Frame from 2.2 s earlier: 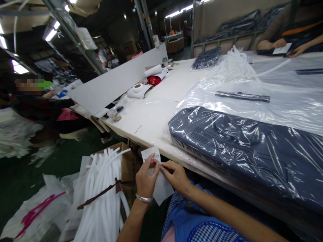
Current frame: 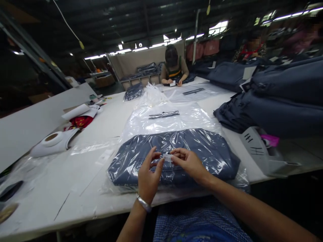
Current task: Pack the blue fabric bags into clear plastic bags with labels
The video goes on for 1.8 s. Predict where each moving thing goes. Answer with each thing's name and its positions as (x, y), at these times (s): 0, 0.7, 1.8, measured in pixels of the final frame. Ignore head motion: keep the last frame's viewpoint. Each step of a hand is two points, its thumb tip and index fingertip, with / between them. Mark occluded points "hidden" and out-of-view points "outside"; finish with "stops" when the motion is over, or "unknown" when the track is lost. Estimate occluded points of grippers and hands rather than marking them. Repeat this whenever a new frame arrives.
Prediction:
small barcode sticker: (168, 158) (167, 148) (167, 150)
left hand: (162, 161)/(156, 148) (165, 146)/(159, 136) (164, 150)/(160, 138)
right hand: (170, 157)/(170, 154) (170, 148)/(168, 145) (169, 149)/(168, 146)

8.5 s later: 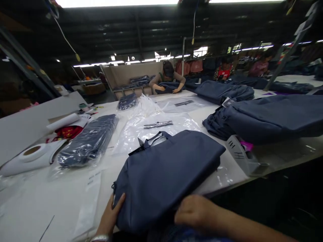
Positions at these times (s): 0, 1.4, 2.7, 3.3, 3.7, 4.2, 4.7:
blue fabric bag with handles: (167, 175) (182, 174) stops
right hand: (183, 225)/(173, 224) (146, 178)/(147, 179) (160, 143)/(158, 141) (155, 144)/(153, 142) (155, 148)/(153, 144) (151, 153)/(147, 148) (153, 149)/(150, 146)

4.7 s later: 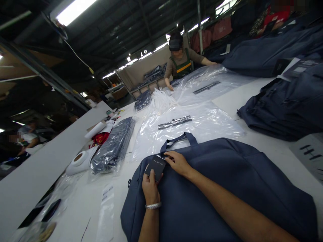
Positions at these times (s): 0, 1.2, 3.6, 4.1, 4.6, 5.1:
blue fabric bag with handles: (209, 192) (209, 192) (177, 187) (245, 168) (161, 180) (188, 191)
black and white hang tag: (155, 168) (164, 167) (163, 173) (166, 179) hidden hidden
left hand: (154, 169)/(153, 166) (169, 178)/(173, 171) (189, 193)/(189, 180) (193, 213)/(188, 175) unknown
right hand: (165, 159)/(162, 155) (179, 141)/(177, 135) (205, 218)/(195, 207) outside/(222, 200) (172, 229)/(141, 206) outside/(161, 224)

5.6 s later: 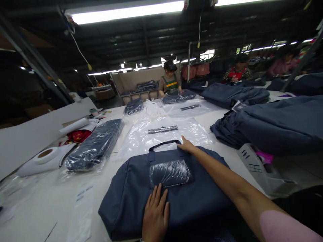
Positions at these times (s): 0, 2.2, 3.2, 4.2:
blue fabric bag with handles: (169, 188) (175, 156) stops
left hand: (165, 204)/(168, 189) (163, 141)/(162, 145) (162, 135)/(163, 139) (148, 143)/(154, 136)
right hand: (175, 143)/(179, 135) (158, 175)/(157, 167) (167, 139)/(164, 138) (185, 133)/(181, 131)

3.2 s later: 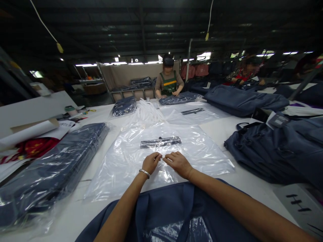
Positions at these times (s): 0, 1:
left hand: (161, 155)/(161, 160) (139, 165)/(147, 155)
right hand: (167, 163)/(164, 160) (192, 152)/(187, 148)

